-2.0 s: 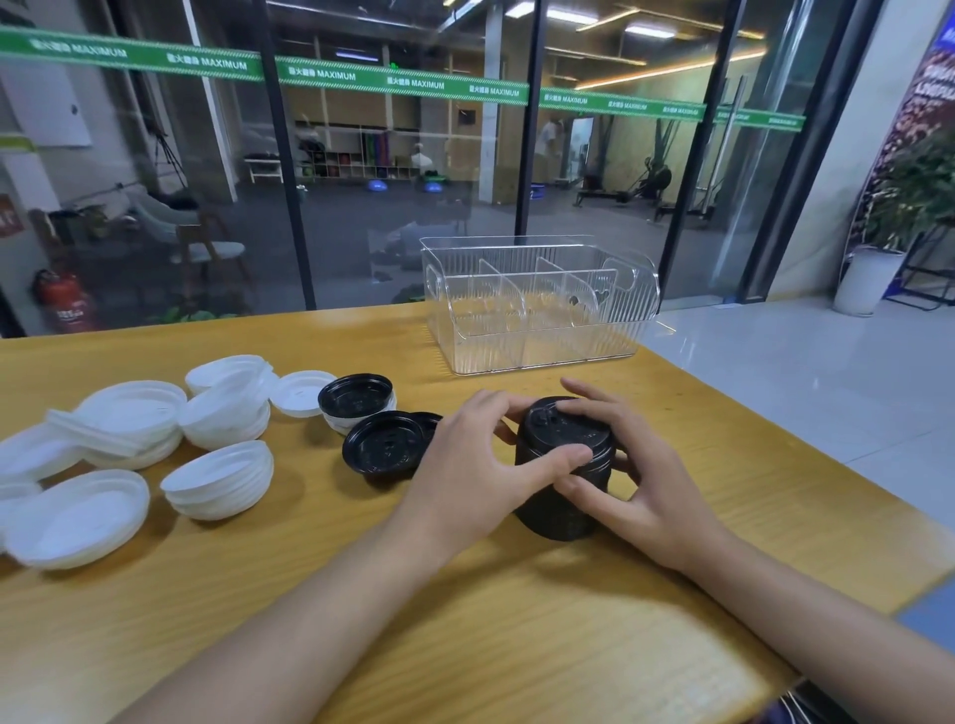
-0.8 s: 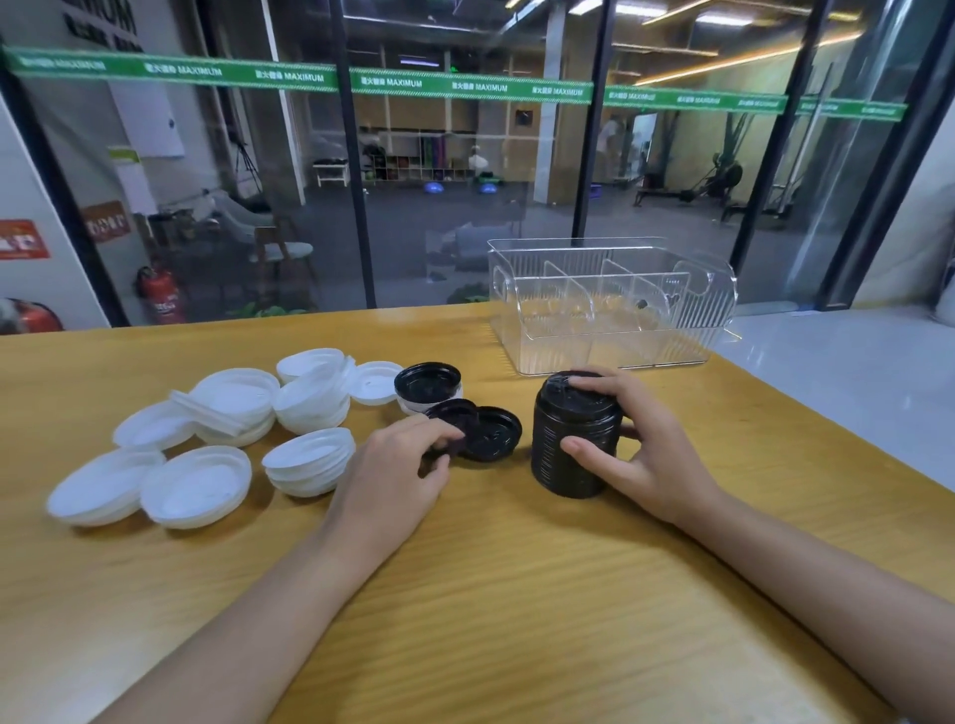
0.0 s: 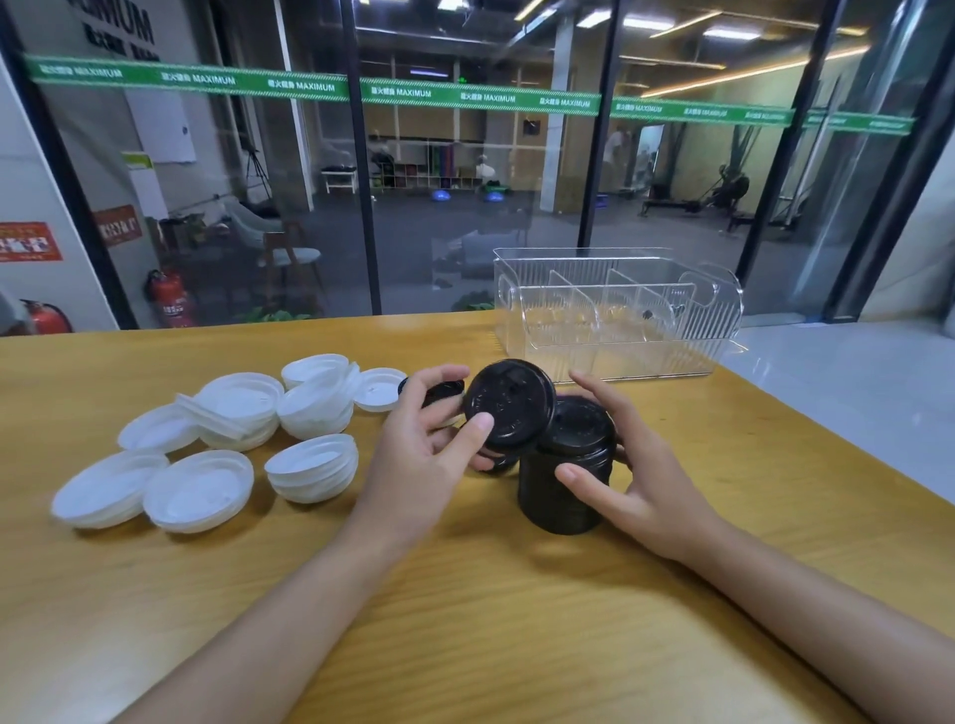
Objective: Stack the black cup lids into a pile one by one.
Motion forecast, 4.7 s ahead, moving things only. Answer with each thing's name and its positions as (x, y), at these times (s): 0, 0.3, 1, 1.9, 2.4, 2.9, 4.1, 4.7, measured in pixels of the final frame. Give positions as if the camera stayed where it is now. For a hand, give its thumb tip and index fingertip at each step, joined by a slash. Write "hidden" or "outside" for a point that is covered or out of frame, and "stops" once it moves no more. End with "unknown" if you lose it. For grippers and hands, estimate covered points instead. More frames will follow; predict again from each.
black cup lid: (509, 405) (526, 421) (532, 432) (549, 425) (553, 434) (568, 430) (568, 430) hidden
black cup lid: (500, 464) (500, 464) (500, 464) (500, 464) (500, 464) (500, 464) (476, 397) (539, 421)
left hand: (482, 418)/(470, 377) (486, 411)/(510, 387) (540, 456)/(513, 376) (535, 454)/(514, 378) (557, 467)/(526, 387) (528, 450)/(513, 404) (444, 396)/(441, 350) (503, 403)/(518, 377)
right hand: (560, 466)/(573, 375) (549, 479)/(557, 390) (550, 479)/(554, 391) (548, 480)/(573, 370) (549, 483)/(550, 407) (555, 489)/(560, 408) (566, 471)/(578, 378) (556, 481)/(575, 363)

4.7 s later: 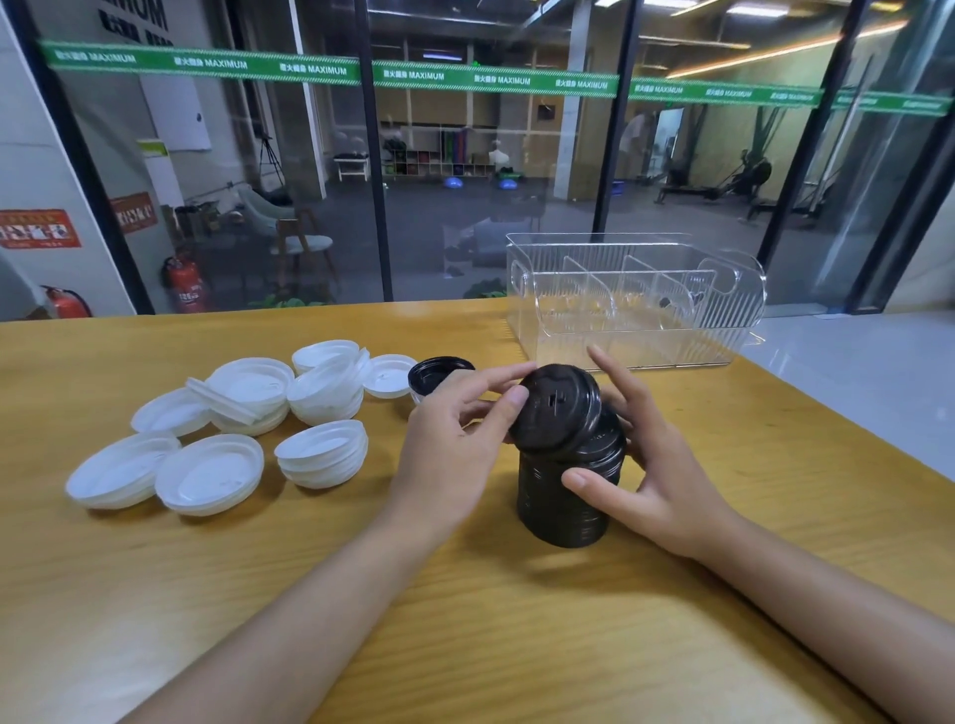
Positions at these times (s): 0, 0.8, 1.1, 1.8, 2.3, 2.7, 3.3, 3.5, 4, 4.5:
stack of black cup lids: (569, 485) (569, 485) (569, 485) (569, 485) (569, 485) (574, 466) (541, 430) (524, 412) (509, 424) (509, 424)
black cup lid: (554, 408) (566, 412) (566, 409) (576, 411) (576, 421) (574, 420) (537, 391) (521, 377) (528, 387) (528, 387)
black cup lid: (439, 375) (439, 375) (439, 375) (439, 375) (439, 375) (439, 375) (448, 381) (449, 381) (438, 363) (478, 371)
left hand: (515, 390)/(531, 363) (549, 436)/(557, 380) (574, 427)/(552, 371) (567, 444)/(549, 372) (555, 458)/(549, 377) (510, 430)/(505, 385) (439, 410)/(454, 397) (441, 407)/(454, 389) (426, 374)/(426, 343) (434, 358)/(442, 352)
right hand: (569, 470)/(591, 349) (569, 467)/(577, 375) (567, 469)/(578, 375) (567, 468)/(582, 365) (569, 470)/(565, 386) (564, 470)/(564, 389) (523, 443)/(531, 369) (505, 428)/(517, 360) (512, 429)/(519, 364) (502, 444)/(526, 331)

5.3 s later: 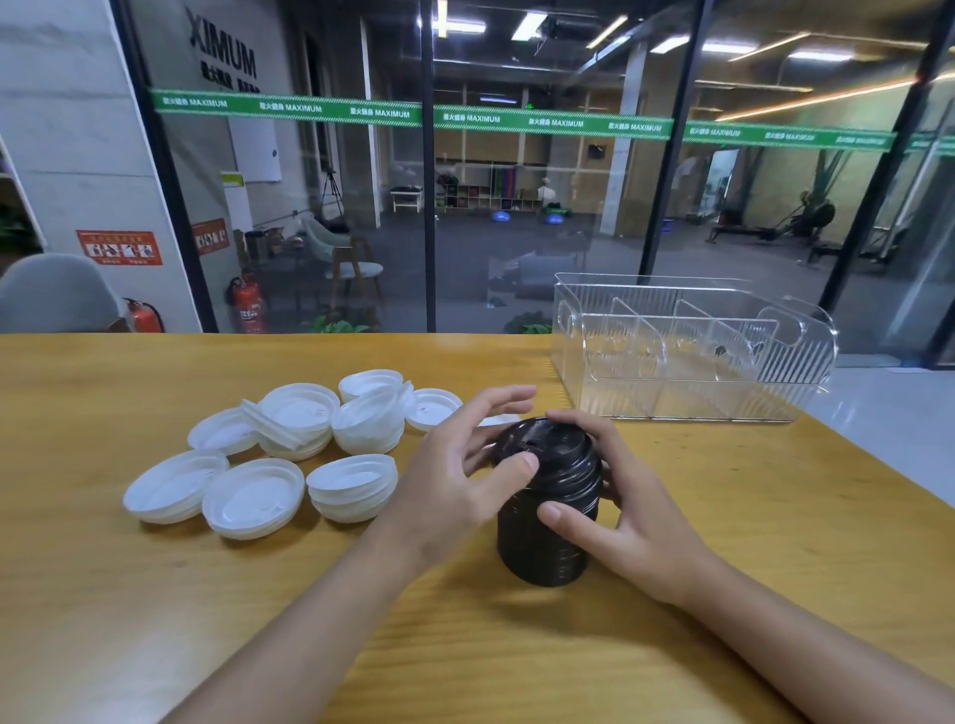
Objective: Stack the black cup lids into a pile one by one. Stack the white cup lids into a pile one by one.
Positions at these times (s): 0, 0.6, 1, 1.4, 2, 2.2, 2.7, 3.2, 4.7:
stack of black cup lids: (548, 515) (548, 515) (548, 515) (550, 509) (550, 509) (551, 506) (599, 517) (683, 464) (670, 412)
black cup lid: (543, 449) (551, 452) (550, 458) (551, 448) (551, 450) (554, 452) (606, 460) (694, 415) (677, 374)
left hand: (537, 462)/(535, 396) (541, 478)/(533, 393) (540, 493)/(539, 409) (550, 485)/(551, 417) (554, 489)/(545, 416) (540, 514)/(517, 421) (510, 548)/(508, 494) (511, 545)/(514, 493) (477, 546)/(491, 495)
right hand: (543, 505)/(551, 414) (544, 508)/(551, 410) (545, 514)/(547, 426) (579, 445)/(547, 410) (583, 437)/(541, 421) (566, 493)/(582, 395) (578, 551)/(607, 445) (659, 479)/(696, 401) (507, 512)/(514, 453)

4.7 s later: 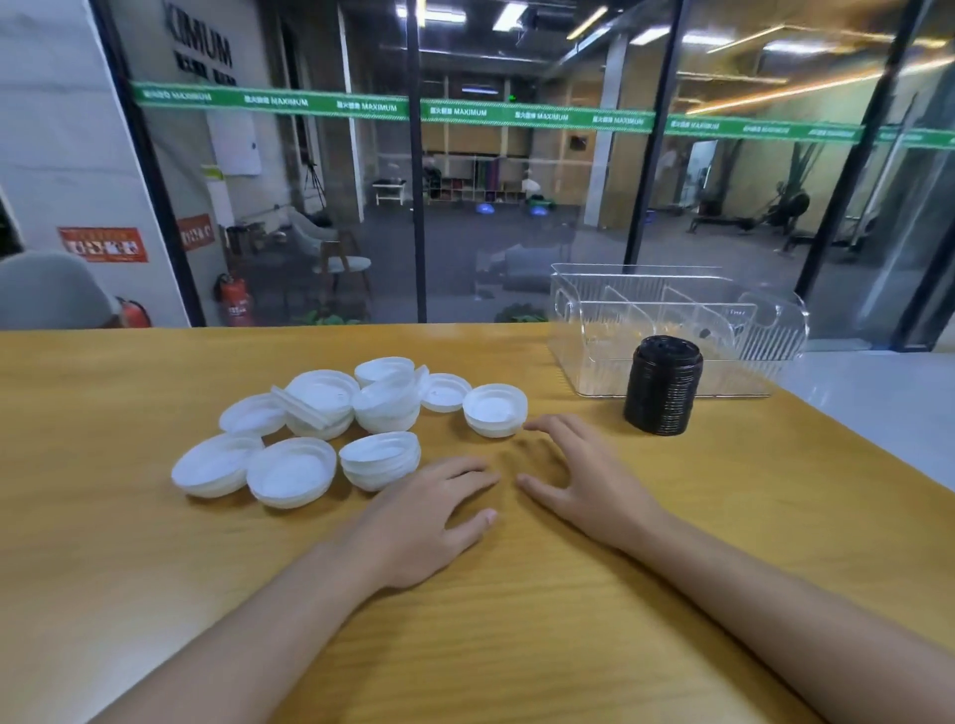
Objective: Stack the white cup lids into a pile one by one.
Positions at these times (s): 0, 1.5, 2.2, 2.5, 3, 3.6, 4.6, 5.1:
white cup lid: (379, 449) (476, 438) (479, 468) (479, 465) (496, 484) (532, 486) (536, 479) (536, 479)
white cup lid: (494, 405) (494, 405) (494, 405) (494, 405) (494, 405) (494, 405) (493, 412) (492, 441)
left hand: (496, 505)/(505, 463) (455, 456)/(456, 431) (465, 451)/(462, 427) (460, 448)/(459, 436) (491, 510)/(482, 441) (476, 464)/(485, 429) (477, 432)/(480, 412) (461, 422)/(460, 409)
right hand: (519, 477)/(522, 427) (491, 466)/(501, 409) (491, 508)/(475, 420) (467, 514)/(482, 423) (509, 515)/(483, 443) (513, 526)/(503, 449) (513, 517)/(505, 451) (511, 518)/(502, 429)

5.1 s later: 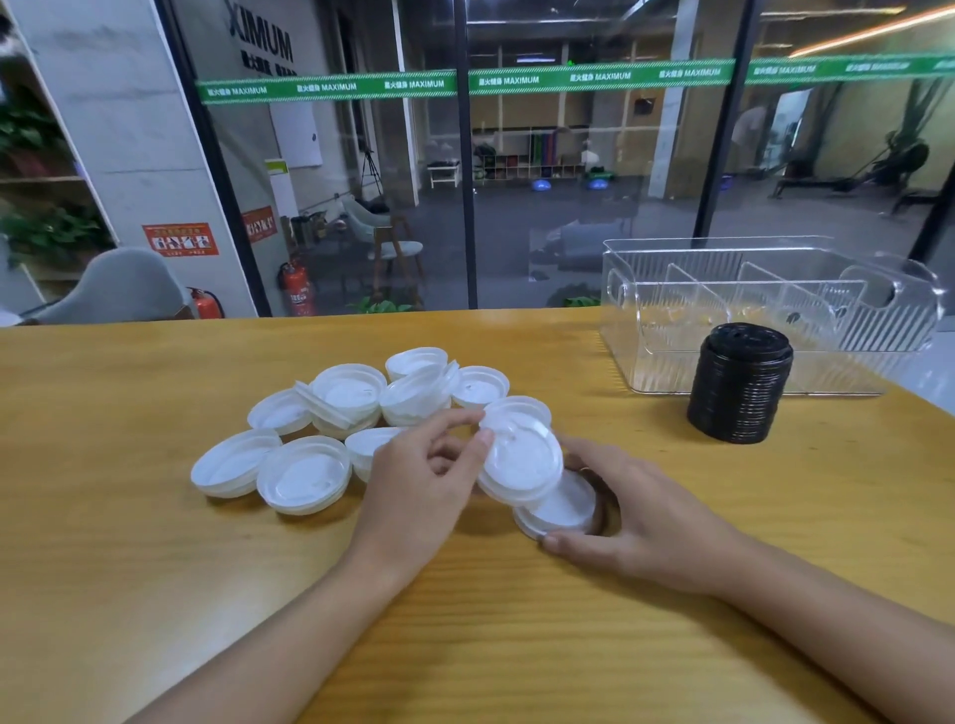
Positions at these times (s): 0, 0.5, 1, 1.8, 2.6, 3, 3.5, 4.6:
white cup lid: (518, 457) (534, 495) (547, 497) (545, 496) (546, 497) (546, 497) (546, 497) hidden
white cup lid: (519, 409) (519, 409) (519, 409) (519, 409) (513, 425) (511, 440) (495, 438) (533, 475)
left hand: (486, 429)/(487, 412) (533, 500)/(521, 456) (552, 519)/(534, 460) (566, 530)/(535, 470) (495, 448)/(512, 417) (484, 471)/(507, 442) (488, 459)/(489, 453) (535, 485)/(512, 435)
right hand: (544, 541)/(537, 435) (544, 542)/(528, 455) (544, 560)/(533, 444) (546, 547)/(536, 454) (549, 543)/(538, 454) (547, 546)/(540, 464) (538, 533)/(531, 468) (538, 529)/(538, 427)

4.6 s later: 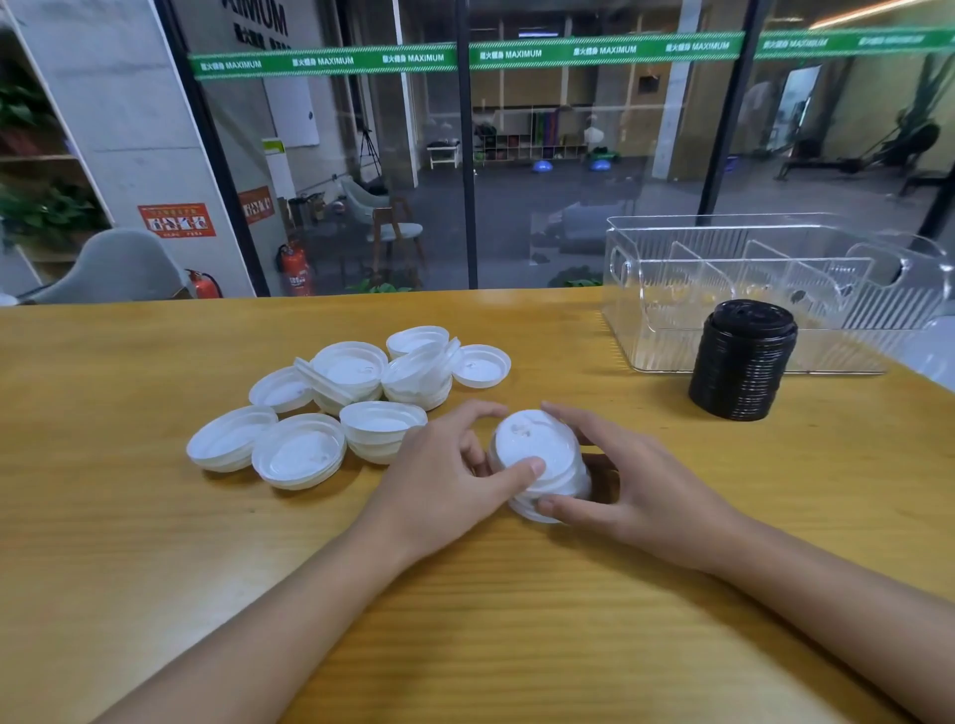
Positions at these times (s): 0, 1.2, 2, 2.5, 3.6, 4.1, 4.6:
white cup lid: (536, 448) (545, 471) (517, 468) (517, 468) (517, 468) hidden hidden
white cup lid: (382, 418) (382, 418) (382, 418) (376, 414) (403, 407) (455, 453) (465, 465)
left hand: (537, 459)/(514, 410) (551, 498)/(541, 441) (531, 470)/(517, 414) (386, 443)/(400, 416) (396, 415)/(403, 370) (427, 433)/(442, 417) (472, 484)/(457, 438)
right hand: (540, 501)/(540, 402) (541, 524)/(534, 432) (543, 502)/(528, 435) (501, 504)/(488, 451) (476, 513)/(473, 415) (477, 523)/(471, 411) (473, 527)/(467, 415)

